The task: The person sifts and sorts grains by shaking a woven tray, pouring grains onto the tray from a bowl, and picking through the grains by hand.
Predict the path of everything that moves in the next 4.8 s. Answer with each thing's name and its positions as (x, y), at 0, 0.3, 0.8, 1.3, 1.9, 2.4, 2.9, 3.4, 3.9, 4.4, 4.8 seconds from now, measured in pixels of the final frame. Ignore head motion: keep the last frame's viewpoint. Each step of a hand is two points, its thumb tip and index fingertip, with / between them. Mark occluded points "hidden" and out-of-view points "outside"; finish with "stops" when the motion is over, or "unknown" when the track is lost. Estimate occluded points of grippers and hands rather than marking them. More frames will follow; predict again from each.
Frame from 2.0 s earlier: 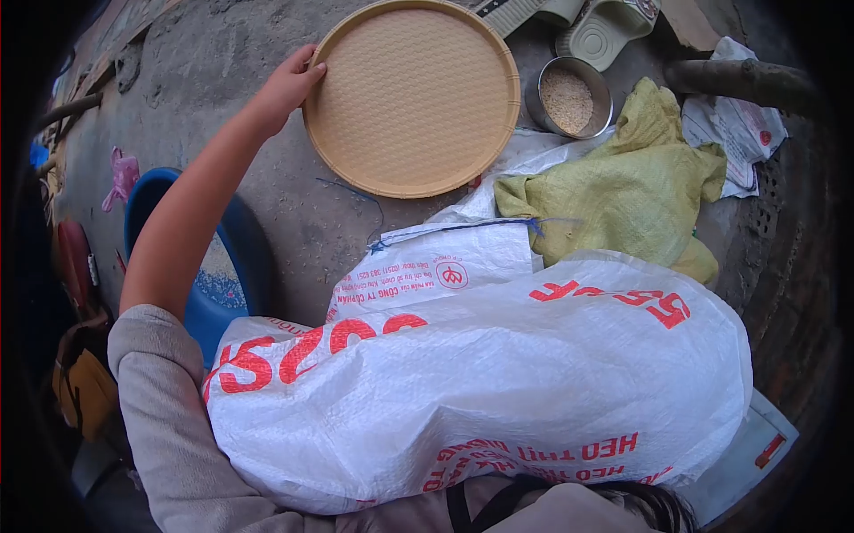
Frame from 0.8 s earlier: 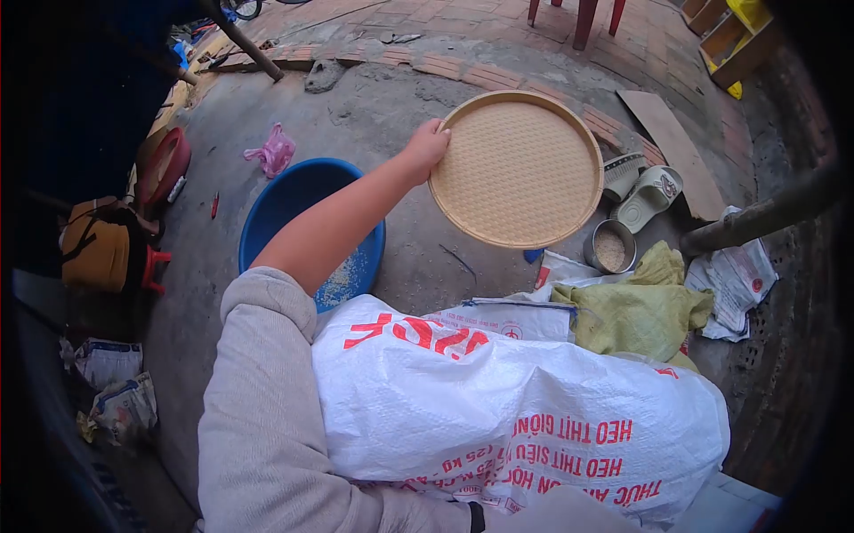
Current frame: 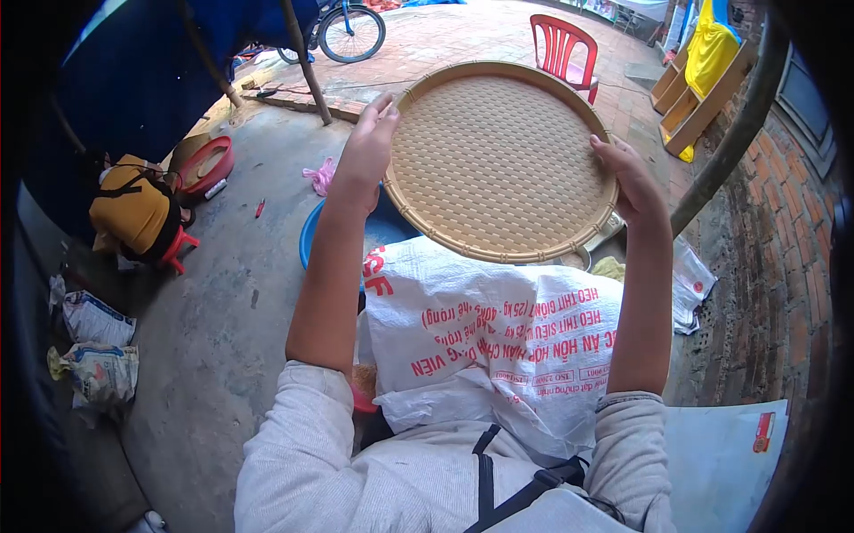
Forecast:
round woven tray: (499, 161) (505, 173) (548, 176) (541, 176) (558, 168) (573, 174) (588, 169) (581, 205) (593, 229) (546, 142) (505, 191)
white sack with red 552SF print: (487, 346) (487, 346) (487, 346) (487, 346) (487, 346) (503, 333) (497, 308) (506, 334) (517, 352) (529, 363) (514, 326)
left hand: (391, 111)/(398, 102) outside/(735, 497) unknown
right hand: (592, 140)/(578, 141) (585, 189)/(574, 184) (611, 199)/(610, 190) (605, 196)/(604, 185) (621, 196)/(619, 186) (629, 200)/(629, 190) (640, 204)/(640, 197) (631, 235)/(633, 225) (643, 263)/(647, 252) (608, 156)/(601, 155) (554, 196)/(553, 195)

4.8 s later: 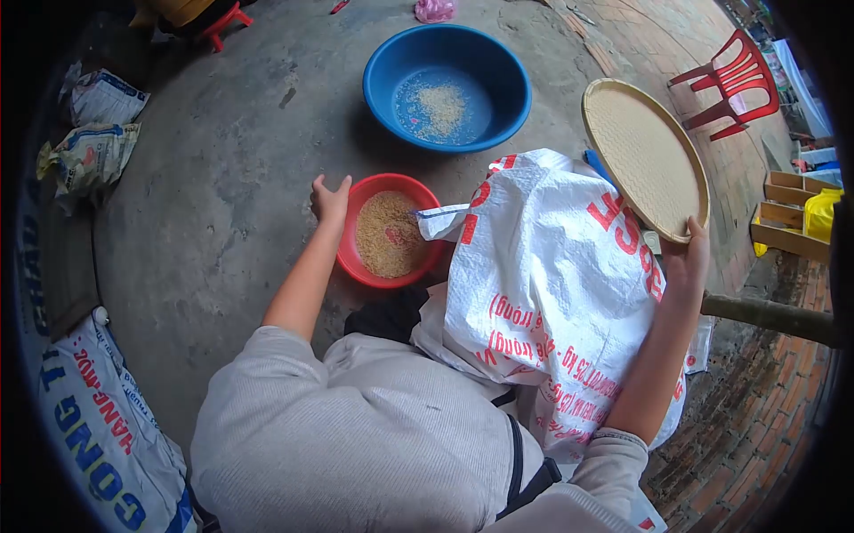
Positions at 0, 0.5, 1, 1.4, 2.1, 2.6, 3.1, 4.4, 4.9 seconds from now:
round woven tray: (646, 160) (689, 163) (708, 184) (722, 209) (720, 215) (714, 211) (712, 205) (710, 203) (724, 216)
red plastic bowl: (390, 231) (378, 222) outside hidden (821, 184) (817, 179) (817, 164) (818, 162) (759, 74)
left hand: (348, 182)/(319, 178) (332, 233)/(335, 229) (305, 25)/(303, 4) unknown
right hand: (690, 215)/(684, 209) (711, 230)/(706, 221) (740, 247)/(736, 237) (754, 280)/(749, 263) (744, 276)/(742, 264) (737, 270)/(739, 259) (734, 266)/(737, 255) (733, 265)/(736, 255) (732, 280)/(733, 271)

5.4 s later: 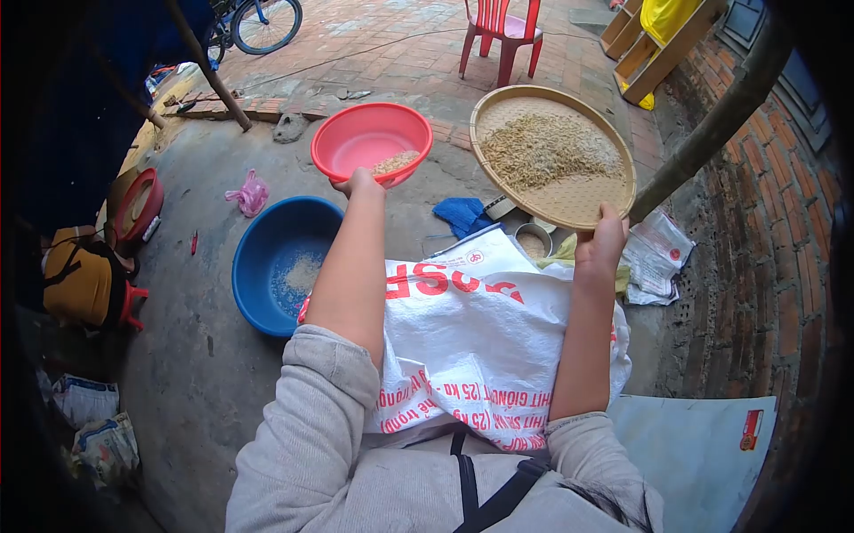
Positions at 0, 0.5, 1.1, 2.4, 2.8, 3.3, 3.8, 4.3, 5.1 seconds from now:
round woven tray: (552, 157) (541, 159) (533, 169) (596, 206) (567, 179) (558, 188) (555, 181) (547, 174) (530, 169)
red plastic bowl: (372, 145) (382, 168) (386, 209) stops
left hand: (366, 173)/(334, 177) (371, 195)/(368, 194) (368, 212)/(370, 213) (536, 141)/(538, 126) (499, 117)/(500, 100) (487, 125)/(490, 110) (482, 124)/(481, 107) (476, 121)/(475, 106) (455, 118)/(462, 105)
right hand: (599, 201)/(604, 190) (598, 198)/(601, 189) (600, 201)/(605, 188) (677, 230)/(665, 215) (649, 208)/(640, 193) (646, 212)/(635, 197) (641, 208)/(634, 190) (628, 204)/(622, 189) (618, 208)/(624, 190)

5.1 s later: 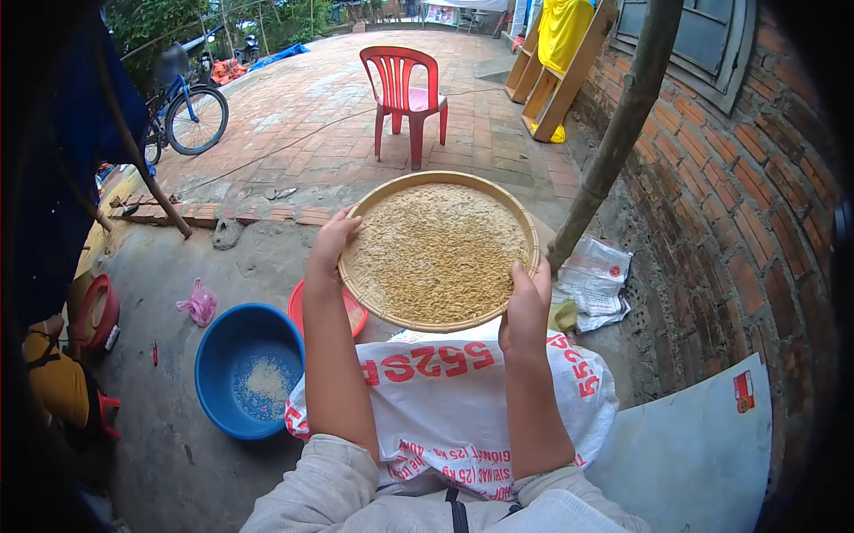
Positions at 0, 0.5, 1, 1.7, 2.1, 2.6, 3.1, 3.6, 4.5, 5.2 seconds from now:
round woven tray: (438, 251) (457, 249) (458, 250) (448, 249) (433, 250) (431, 251) (433, 246) (450, 246) (456, 247) (468, 251)
left hand: (363, 218)/(368, 203) (391, 221)/(389, 207) (391, 229)/(377, 205) (374, 221)/(368, 197) (358, 225)/(358, 198) (358, 227)/(359, 200) (354, 222)/(354, 193) (375, 223)/(380, 196) (381, 221)/(389, 199) (394, 224)/(403, 205)
right hand: (527, 262)/(531, 242) (538, 259)/(540, 242) (534, 260)/(539, 243) (523, 262)/(532, 245) (512, 267)/(523, 248) (507, 267)/(520, 248) (510, 263)/(524, 246) (524, 265)/(533, 248) (534, 262)/(536, 250) (541, 268)/(543, 257)

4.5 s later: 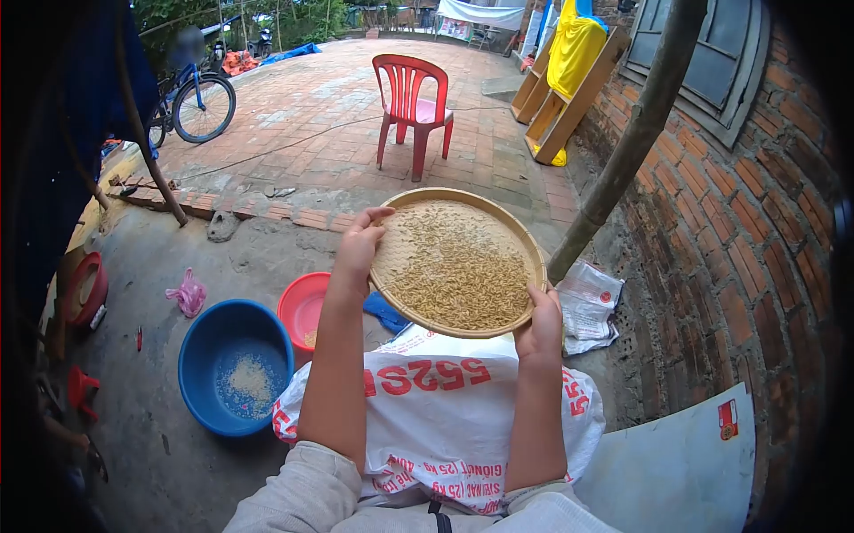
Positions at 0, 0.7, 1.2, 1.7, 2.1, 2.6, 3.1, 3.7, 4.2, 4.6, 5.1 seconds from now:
round woven tray: (456, 263) (467, 267) (455, 265) (468, 262) (475, 264) (472, 269) (427, 273) (423, 268) (406, 265) (428, 265) (420, 267)
left hand: (385, 230)/(394, 209) (397, 234)/(407, 216) (383, 232)/(392, 213) (403, 239)/(403, 217) (415, 246)/(412, 220) (435, 256)/(409, 227) (377, 267)/(359, 244) (363, 254)/(350, 256) (321, 226)/(318, 213) (346, 246)/(351, 229) (349, 244)/(353, 225)
right hand: (532, 283)/(534, 271) (538, 289)/(540, 279) (533, 287)/(541, 278) (541, 286)/(549, 276) (544, 290)/(555, 278) (536, 290)/(542, 277) (494, 289)/(496, 275) (497, 289)/(498, 272) (488, 287)/(497, 271) (513, 281)/(507, 268) (496, 287)/(510, 275)

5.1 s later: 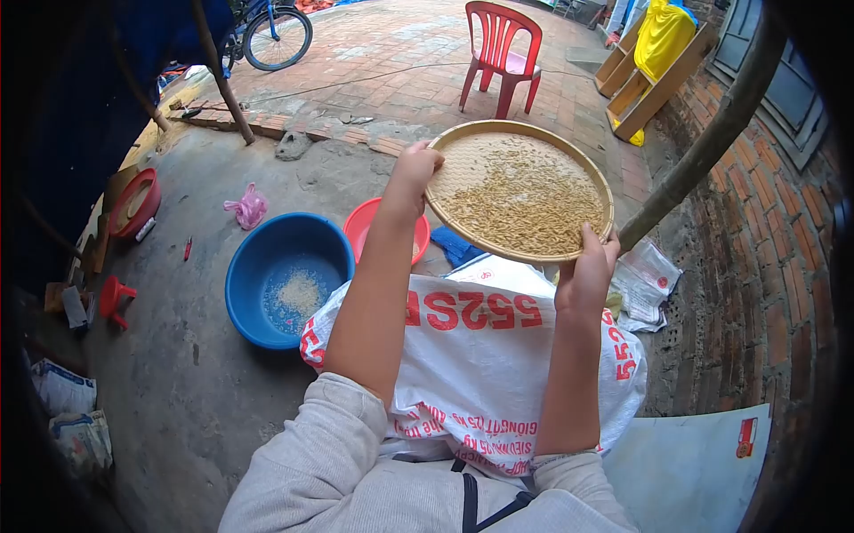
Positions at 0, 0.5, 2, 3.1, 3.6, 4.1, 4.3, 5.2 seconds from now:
round woven tray: (519, 191) (527, 194) (543, 205) (567, 209) (548, 204) (538, 202) (562, 210) (545, 201)
left hand: (449, 156)/(453, 141) (457, 161)/(460, 149) (476, 176)/(475, 167) (497, 178)/(493, 171) (478, 168)/(472, 165) (462, 157)/(466, 158) (503, 175)/(495, 172) (470, 151)/(475, 155)
right hand: (590, 224)/(601, 218) (592, 234)/(601, 225) (600, 242)/(593, 231) (626, 241)/(622, 232) (612, 242)/(617, 239) (608, 246)/(615, 238) (618, 251)/(611, 239) (615, 241)/(621, 243)

